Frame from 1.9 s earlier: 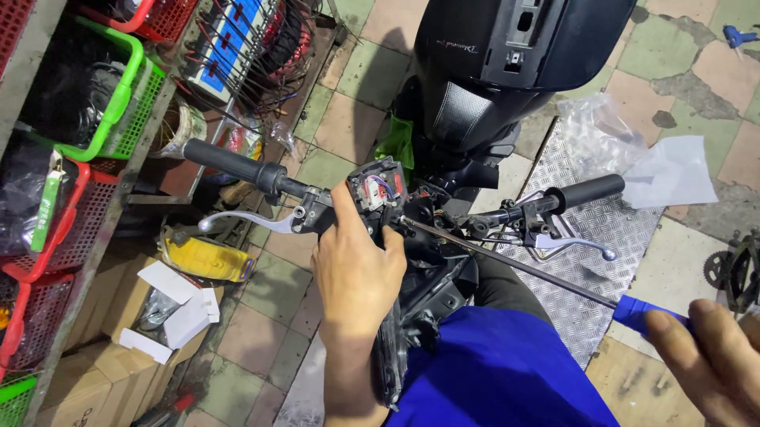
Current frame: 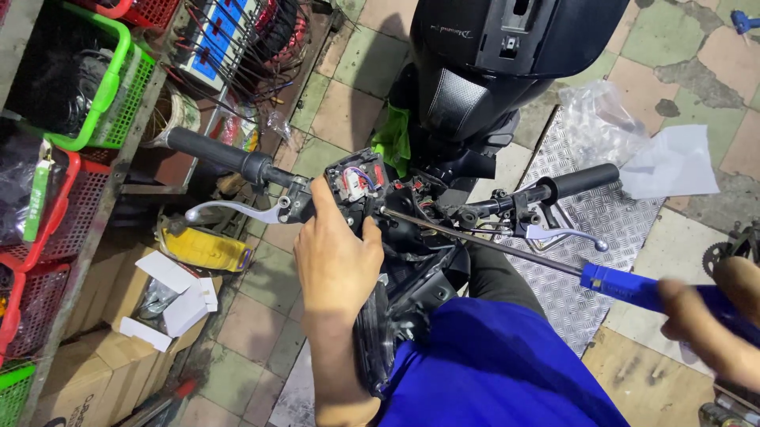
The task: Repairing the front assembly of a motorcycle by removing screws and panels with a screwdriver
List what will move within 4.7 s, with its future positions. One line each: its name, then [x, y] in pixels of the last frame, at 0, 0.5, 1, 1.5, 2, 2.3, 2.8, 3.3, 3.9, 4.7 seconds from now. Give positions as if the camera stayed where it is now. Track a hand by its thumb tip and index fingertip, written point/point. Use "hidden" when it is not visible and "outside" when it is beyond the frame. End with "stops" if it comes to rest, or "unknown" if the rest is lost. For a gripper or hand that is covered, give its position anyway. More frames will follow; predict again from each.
blue-handled screwdriver: [564, 268] [558, 267] [573, 269] [592, 272] [618, 253] outside [624, 292] [595, 265] [572, 277] [569, 276]
black plastic handlebar cover: [404, 282] [402, 284] [395, 283] [378, 275] [362, 279] [397, 279] hidden hidden hidden hidden
motorcycle handlebar with grips and levers: [404, 213] [404, 213] [404, 213] [411, 213] [412, 210] [470, 210] hidden hidden hidden hidden
left hand: [365, 223]/[325, 183] [362, 224]/[322, 185] [362, 224]/[318, 185] [357, 223]/[314, 189] [348, 248]/[294, 229] [375, 261]/[324, 259] [566, 277]/[565, 273] [545, 216]/[546, 215] [531, 227]/[528, 227] [528, 212]/[527, 208]
right hand: [668, 334]/[707, 278] [672, 310]/[691, 275] unknown

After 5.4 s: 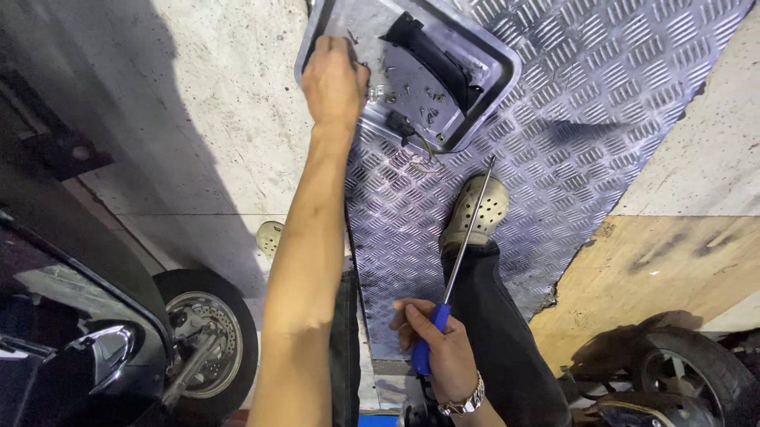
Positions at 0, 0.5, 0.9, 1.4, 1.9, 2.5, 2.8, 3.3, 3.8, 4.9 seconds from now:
left hand: [362, 71]/[348, 56] [344, 69]/[340, 68] [353, 68]/[349, 65] [331, 76]/[329, 78] [348, 116]/[343, 118] [369, 96]/[367, 88] [356, 106]/[357, 96] [359, 114]/[360, 110] [310, 79]/[313, 65] [354, 138]/[362, 130]

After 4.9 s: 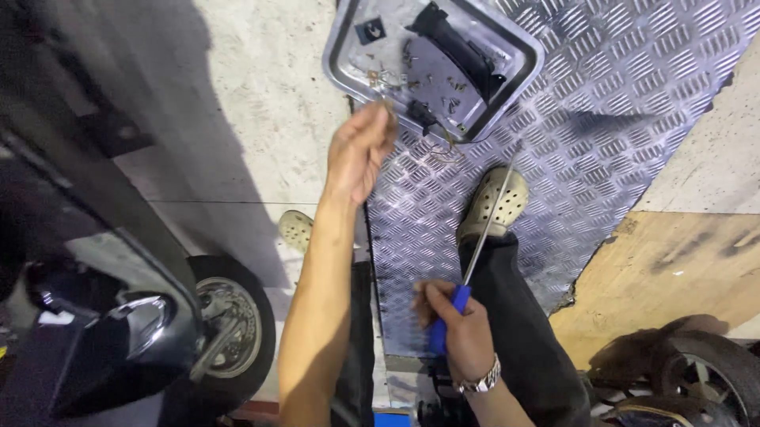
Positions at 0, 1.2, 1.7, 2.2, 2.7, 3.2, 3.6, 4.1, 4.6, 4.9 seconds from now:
blue-handled screwdriver: [476, 251] outside hidden hidden hidden hidden hidden hidden hidden hidden
small metal screw: [386, 103] outside outside outside hidden hidden hidden hidden hidden hidden
left hand: [384, 116]/[392, 108] outside outside outside unknown
right hand: [428, 289]/[417, 287] outside unknown

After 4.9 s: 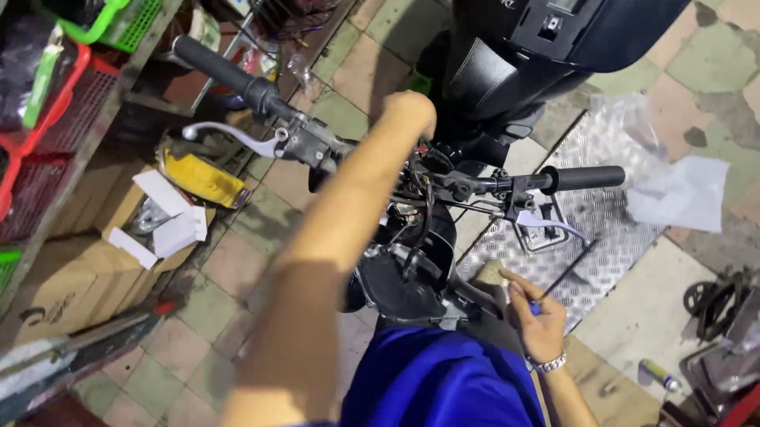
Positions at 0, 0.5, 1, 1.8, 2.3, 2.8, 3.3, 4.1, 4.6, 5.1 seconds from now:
blue-handled screwdriver: [560, 279] [614, 254] [657, 246] [615, 239] [570, 244] [584, 234] [521, 260] [483, 291] [493, 310] [472, 297]
black plastic handlebar cover: [398, 273] [398, 273] [398, 273] [388, 285] [370, 235] [394, 208] [424, 162] [398, 170] [355, 173] [356, 171]
black switch unit with red buttons: hidden [483, 30] [551, 302] [543, 289] [513, 289] [517, 285] [467, 286] [434, 306] [425, 328] [423, 314]
small metal screw: [684, 243] [713, 186] outside [673, 139] hidden hidden hidden hidden [562, 241] [559, 243]
left hand: [420, 136]/[413, 131] [432, 119]/[438, 103] [497, 264]/[511, 252] [392, 308]/[376, 304] [360, 299]/[323, 293] [361, 203]/[314, 171] [406, 142]/[364, 100] [404, 288]/[376, 231] [383, 304]/[380, 255] [394, 313]/[394, 260]
right hand: [511, 290]/[508, 276] [547, 261]/[538, 242] [554, 327]/[556, 263] [543, 293]/[555, 305] [512, 298]/[510, 299] [512, 290]/[509, 308] [455, 297]/[470, 308] [420, 319]/[426, 321] [417, 339]/[420, 344] [420, 328]/[427, 338]

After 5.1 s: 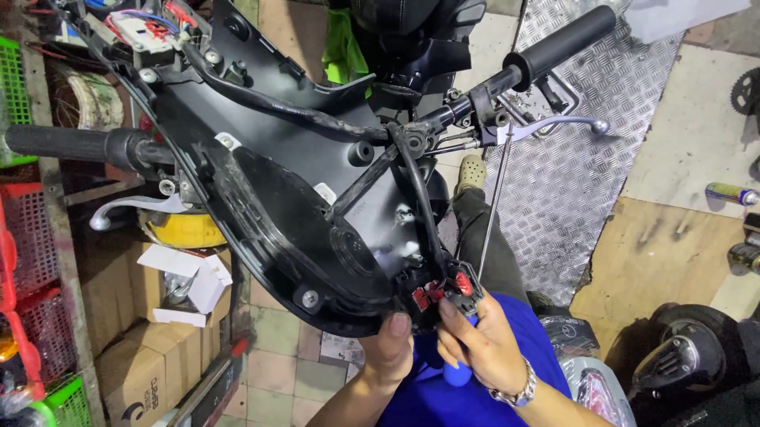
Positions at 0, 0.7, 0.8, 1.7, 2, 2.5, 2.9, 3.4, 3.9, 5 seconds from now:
blue-handled screwdriver: [484, 249] [507, 259] [498, 263] [481, 257] [500, 253] [495, 260] [468, 263] [514, 221] [567, 86] [563, 76]
black plastic handlebar cover: [285, 184] [262, 200] [264, 200] [250, 201] [277, 197] [278, 199] [280, 174] [291, 143] [308, 114] [435, 261]
black switch unit with red buttons: [439, 292] [447, 308] [440, 309] [430, 301] [444, 302] [442, 306] [420, 313] [354, 308] [320, 284] [563, 175]
small metal screw: [559, 142] [555, 146] [541, 147] hidden hidden hidden hidden hidden hidden hidden
left hand: [403, 316]/[381, 252] [387, 336]/[379, 318] [391, 333]/[419, 293] [336, 325]/[375, 281] [358, 323]/[376, 268] [369, 327]/[375, 269] [382, 305]/[370, 257] [336, 266]/[324, 251] [315, 235]/[297, 193] [477, 359]/[362, 335]
right hand: [442, 309]/[455, 314] [447, 315]/[459, 350] [444, 317]/[462, 362] [432, 303]/[446, 340] [447, 308]/[461, 341] [442, 311]/[465, 349] [414, 323]/[446, 366] [482, 295]/[464, 319] [513, 171]/[488, 179] [550, 177]/[534, 155]

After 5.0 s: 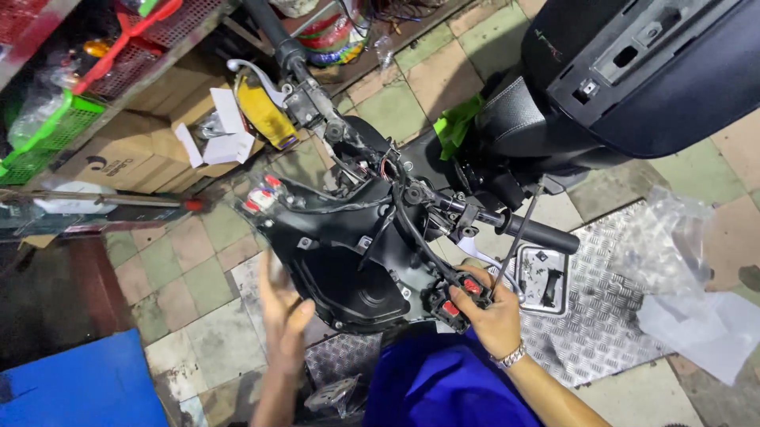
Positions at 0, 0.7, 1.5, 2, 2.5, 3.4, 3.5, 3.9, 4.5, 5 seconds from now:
blue-handled screwdriver: [513, 249] [552, 125] [412, 10] outside outside [666, 148] [677, 145] [682, 150] [690, 161] [695, 175]
black plastic handlebar cover: [350, 255] [409, 274] [429, 210] [443, 205] [485, 213] [484, 146] [488, 146] [489, 149] [491, 150] [488, 141]
black switch unit with red buttons: [461, 297] [510, 217] [422, 95] [400, 79] [506, 58] [424, 43] [427, 40] [436, 32] [439, 44] [447, 34]
small metal screw: hidden hidden outside hidden hidden [745, 68] outside outside outside outside
left hand: [309, 307]/[276, 245] [353, 328]/[373, 301] [443, 285]/[458, 202] [394, 98]/[407, 33] [516, 70]/[517, 57] [437, 56]/[430, 55] [442, 62]/[435, 49] [450, 53]/[439, 42] [453, 53]/[445, 33] [449, 64]/[473, 43]
right hand: [453, 289]/[460, 271] [495, 221]/[491, 192] [408, 88]/[405, 89] [436, 1]/[441, 31] outside [541, 187]/[560, 160] [543, 187]/[561, 160] [545, 187]/[566, 159] [543, 191]/[565, 165] [547, 196]/[570, 163]

